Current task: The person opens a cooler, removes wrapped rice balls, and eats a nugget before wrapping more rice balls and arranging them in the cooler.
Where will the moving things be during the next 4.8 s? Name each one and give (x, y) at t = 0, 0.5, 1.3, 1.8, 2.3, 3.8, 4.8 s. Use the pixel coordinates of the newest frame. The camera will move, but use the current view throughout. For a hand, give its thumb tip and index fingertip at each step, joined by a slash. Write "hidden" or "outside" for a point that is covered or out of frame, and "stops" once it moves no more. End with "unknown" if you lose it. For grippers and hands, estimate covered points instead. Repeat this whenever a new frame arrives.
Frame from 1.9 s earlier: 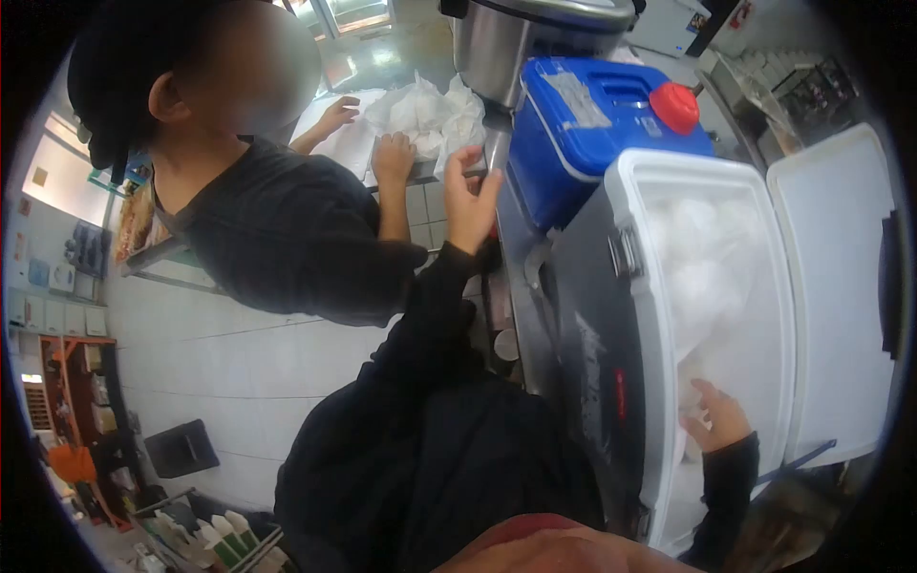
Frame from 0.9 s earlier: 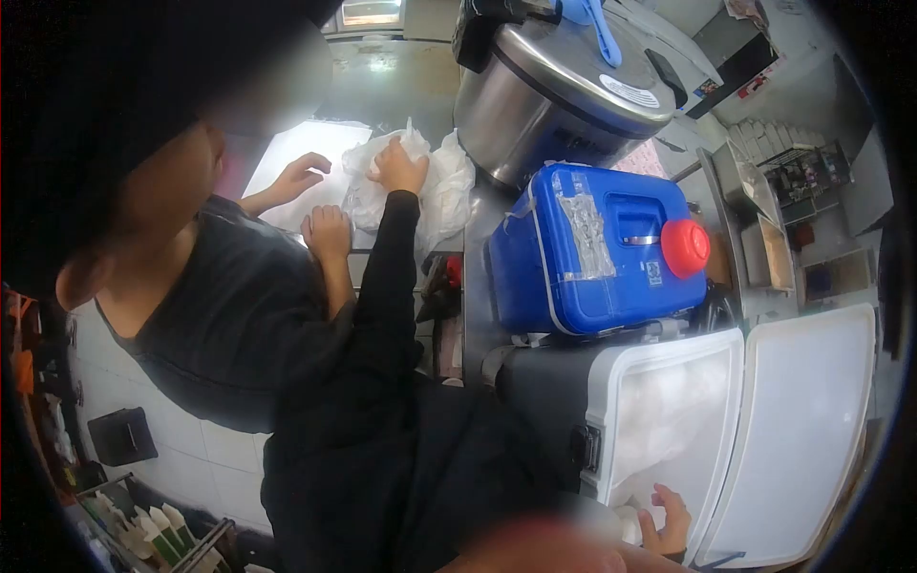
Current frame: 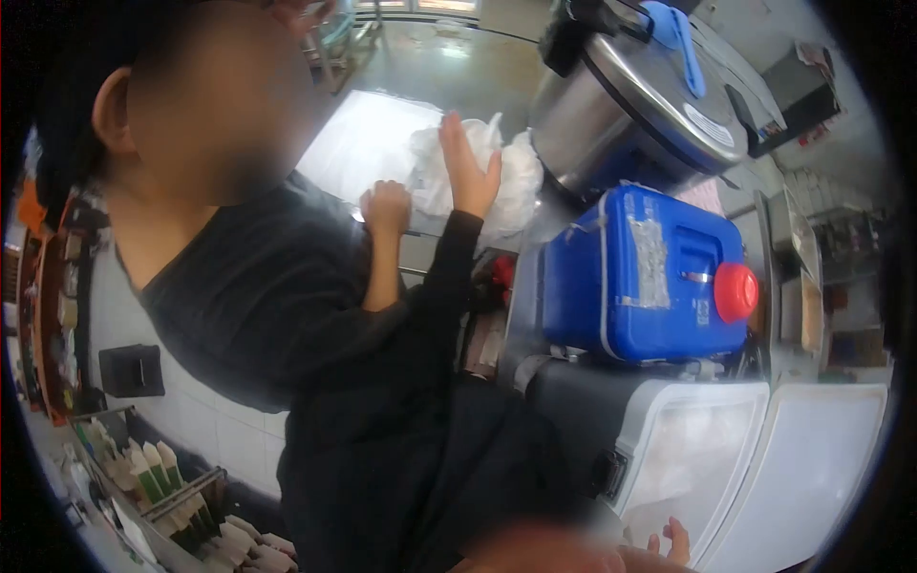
translucent white cover sheet: (691, 456) (691, 456) (691, 456) (664, 447) (701, 463) (730, 358) (724, 372)
paper-wrapped rice ball: hidden hidden hidden hidden (641, 561) (690, 520) (697, 520)
left hand: (498, 158)/(462, 121) (322, 356)/(216, 397) outside/(601, 569) (579, 565)/(607, 567) (674, 533)/(724, 531) (736, 416)/(726, 401) (733, 422)/(725, 412)
right hand: (658, 535)/(675, 518) (658, 554)/(679, 537) (652, 557)/(676, 539) (608, 520)/(612, 518) (704, 533)/(705, 539) (714, 523)/(701, 496) (672, 528)/(714, 515)

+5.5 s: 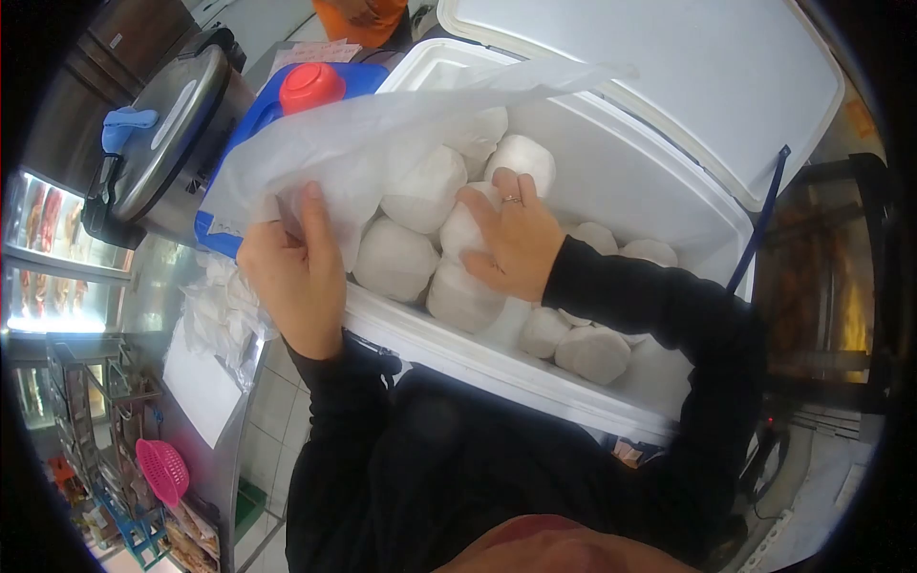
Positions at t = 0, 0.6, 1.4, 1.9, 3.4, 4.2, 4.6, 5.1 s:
translucent white cover sheet: (358, 143) (499, 211) (497, 240) (497, 240) hidden hidden hidden hidden
paper-wrapped rice ball: (590, 241) (590, 241) (595, 245) (597, 248) (240, 408) (247, 433) (269, 440) (278, 430)
golden fried nugget: hidden hidden hidden hidden hidden (272, 531) (250, 520) (232, 503)
left hand: (312, 192)/(306, 197) (425, 287)/(433, 261) (469, 326)/(445, 272) (484, 307)/(441, 232) (259, 491)/(189, 465) (267, 514)/(292, 510) (266, 515)/(289, 510) (255, 464)/(238, 439)
right hand: (475, 255)/(463, 199) (609, 167)/(633, 137) (556, 277)/(542, 180) (599, 292)/(573, 277) (229, 473)/(191, 437) (282, 520)/(256, 531) (260, 518)/(236, 520) (239, 504)/(221, 498)

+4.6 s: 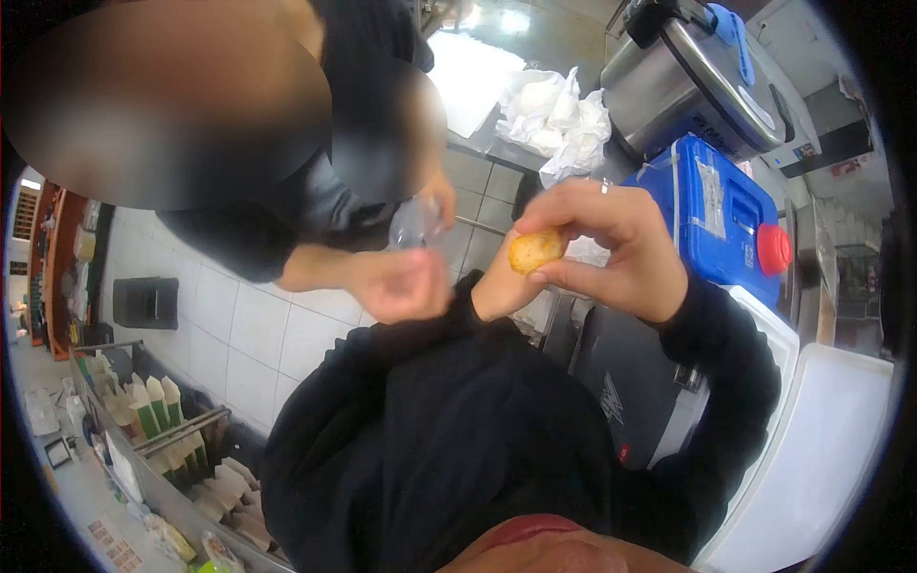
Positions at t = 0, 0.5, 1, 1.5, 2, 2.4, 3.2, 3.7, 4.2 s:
paper-wrapped rice ball: (580, 255) (538, 234) (456, 205) (334, 205) (261, 348) (263, 298) (331, 363) (371, 269) hidden
golden fried nugget: (534, 251) (543, 214) (554, 160) (315, 248) (403, 227) (404, 251) (522, 233) (475, 298) hidden
left hand: (497, 254)/(514, 293) (535, 225)/(538, 189) (443, 197)/(452, 169) (355, 198)/(351, 184) (260, 351)/(258, 343) (260, 300)/(257, 290) (330, 333)/(333, 318) (375, 270)/(366, 245) (472, 134)/(479, 112)
right hand: (545, 273)/(529, 223) (552, 232)/(547, 195) (558, 180)/(552, 147) (332, 240)/(301, 239) (405, 239)/(396, 217) (408, 264)/(404, 241) (515, 239)/(523, 230) (472, 298)/(477, 292) (505, 233)/(507, 221)

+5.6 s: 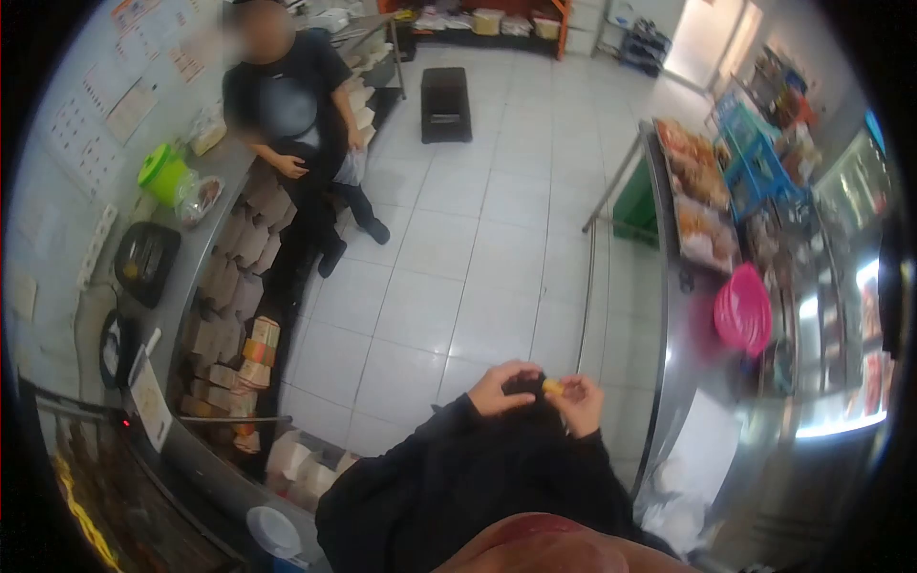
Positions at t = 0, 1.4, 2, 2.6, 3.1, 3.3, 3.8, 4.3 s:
golden fried nugget: (553, 387) (525, 208) (518, 188) (502, 190) (480, 213) (515, 276) (559, 373) (587, 427)
left hand: (533, 399)/(540, 369) (517, 208)/(516, 186) (513, 188)/(515, 178) (493, 190)/(499, 179) (474, 220)/(477, 205) (507, 281)/(511, 266) (549, 376)/(561, 362) (577, 428)/(589, 421)
right hand: (549, 395)/(562, 383) (526, 215)/(531, 205) (522, 199)/(530, 190) (504, 200)/(514, 190) (485, 223)/(491, 209) (517, 287)/(524, 273) (556, 380)/(566, 372) (580, 435)/(594, 428)

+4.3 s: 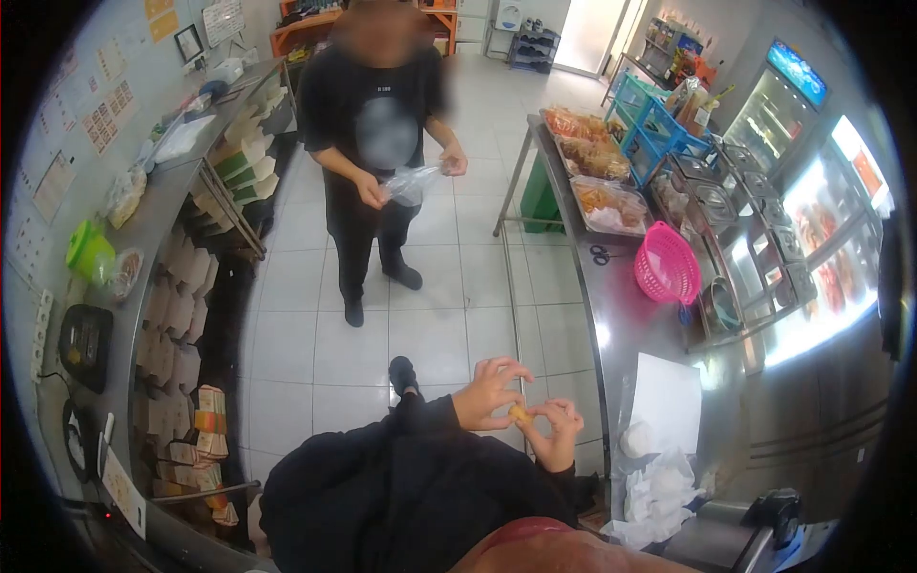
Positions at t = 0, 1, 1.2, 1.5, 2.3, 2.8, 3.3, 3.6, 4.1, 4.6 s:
golden fried nugget: (521, 415) (496, 415) (499, 409) (499, 413) (506, 415) (411, 421) (201, 446) (160, 476) outside hidden
small golden nugget piece: hidden hidden hidden hidden (481, 395) (400, 313) (321, 295) (321, 305) (424, 375) (513, 471)
left hand: (512, 418)/(521, 408) (488, 423)/(496, 409) (494, 420)/(498, 402) (490, 416)/(494, 400) (471, 400)/(478, 384) (395, 319)/(403, 308) (317, 299)/(324, 291) (315, 305)/(322, 297) (418, 374)/(430, 361) (510, 467)/(524, 458)
right hand: (518, 424)/(529, 414) (497, 427)/(507, 414) (499, 423)/(509, 409) (498, 424)/(508, 409) (496, 419)/(515, 408) (395, 445)/(425, 398) (200, 481)/(199, 431) (164, 510)/(156, 468) outside unknown

